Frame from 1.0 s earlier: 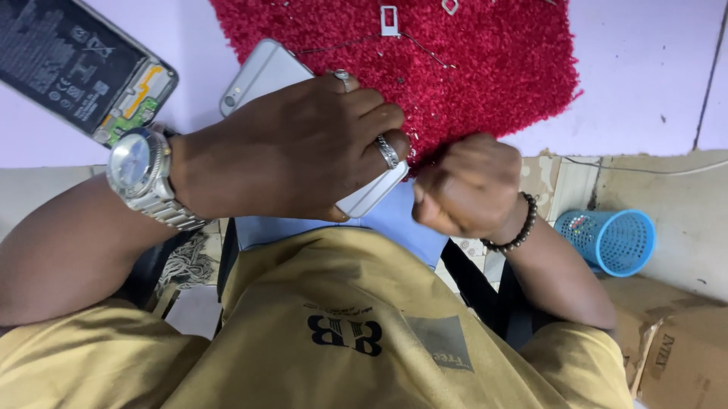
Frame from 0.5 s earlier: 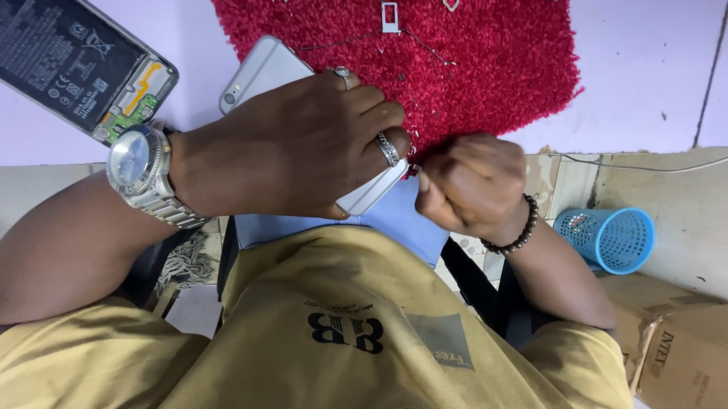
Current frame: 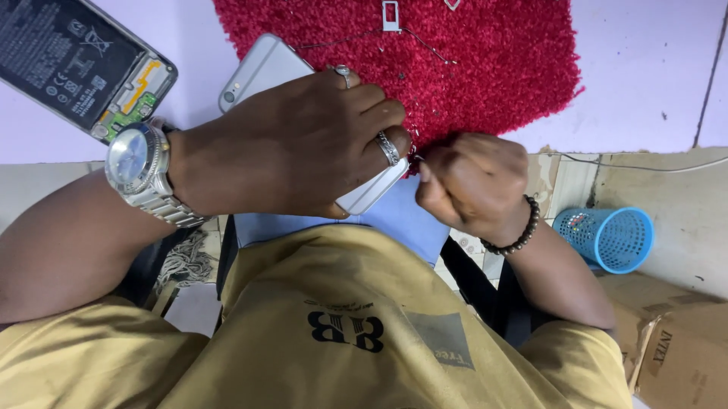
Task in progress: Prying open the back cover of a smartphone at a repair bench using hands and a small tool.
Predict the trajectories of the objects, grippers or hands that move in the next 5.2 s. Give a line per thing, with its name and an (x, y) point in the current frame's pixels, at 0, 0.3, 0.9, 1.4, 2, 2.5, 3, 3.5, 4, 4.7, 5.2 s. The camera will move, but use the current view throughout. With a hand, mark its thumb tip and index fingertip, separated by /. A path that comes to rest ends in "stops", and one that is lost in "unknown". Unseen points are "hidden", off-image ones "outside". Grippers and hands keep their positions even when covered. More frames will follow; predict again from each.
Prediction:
silver iPhone: (313, 124) (311, 124) (346, 167) (340, 192) (339, 180) (347, 185) (350, 173) (350, 169) (349, 168) (347, 165) (346, 152)
thin metal pry tool: (419, 159) (419, 164) (469, 165) (469, 209) (455, 187) (446, 171) (425, 185) (399, 198) (395, 205) hidden hidden
left hand: (341, 203)/(385, 136) (348, 201)/(382, 136) (361, 244)/(360, 161) (358, 274)/(399, 176) (352, 263)/(377, 171) (358, 265)/(407, 174) (352, 248)/(408, 158) (353, 243)/(404, 158) (356, 243)/(407, 157) (350, 239)/(400, 152) (354, 225)/(393, 138)
right hand: (428, 161)/(433, 173) (425, 174)/(427, 173) (493, 184)/(488, 152) (505, 219)/(489, 218) (431, 232)/(435, 226) (460, 196)/(457, 196) (439, 204)/(437, 196) (400, 236)/(419, 238) (405, 240)/(399, 222) (421, 202)/(428, 226) (397, 208)/(416, 216)

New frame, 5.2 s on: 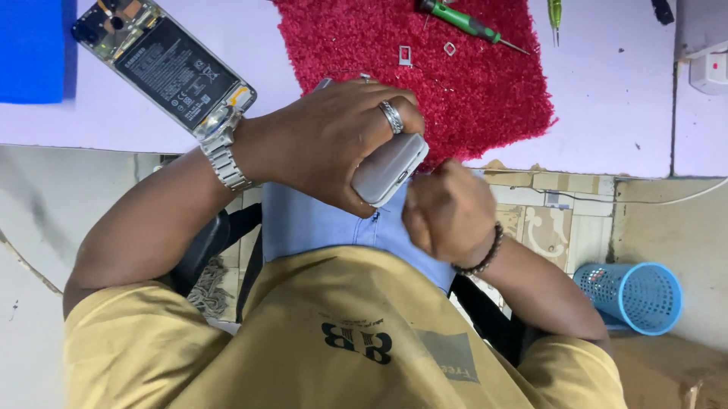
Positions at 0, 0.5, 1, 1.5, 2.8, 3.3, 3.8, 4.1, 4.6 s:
silver iPhone: (374, 150) (373, 146) (370, 144) (371, 146) (389, 230) (359, 240) (408, 247) (403, 221) (405, 168)
thin metal pry tool: hidden hidden (405, 186) (463, 116) hidden (473, 69) stops
left hand: (375, 212)/(411, 138) (377, 208)/(413, 131) (374, 207)/(412, 129) (373, 202)/(408, 137) (451, 273)/(444, 264) (423, 360)/(429, 318) (419, 319)/(431, 310) (441, 280)/(458, 282) (444, 223)/(451, 225)
right hand: (411, 206)/(427, 216) (411, 194)/(428, 207) (413, 202)/(412, 200) (471, 123)/(468, 136) (488, 62)/(486, 59) (437, 149)/(425, 117) (479, 286)/(397, 253) (477, 339)/(409, 224) (427, 287)/(421, 174)

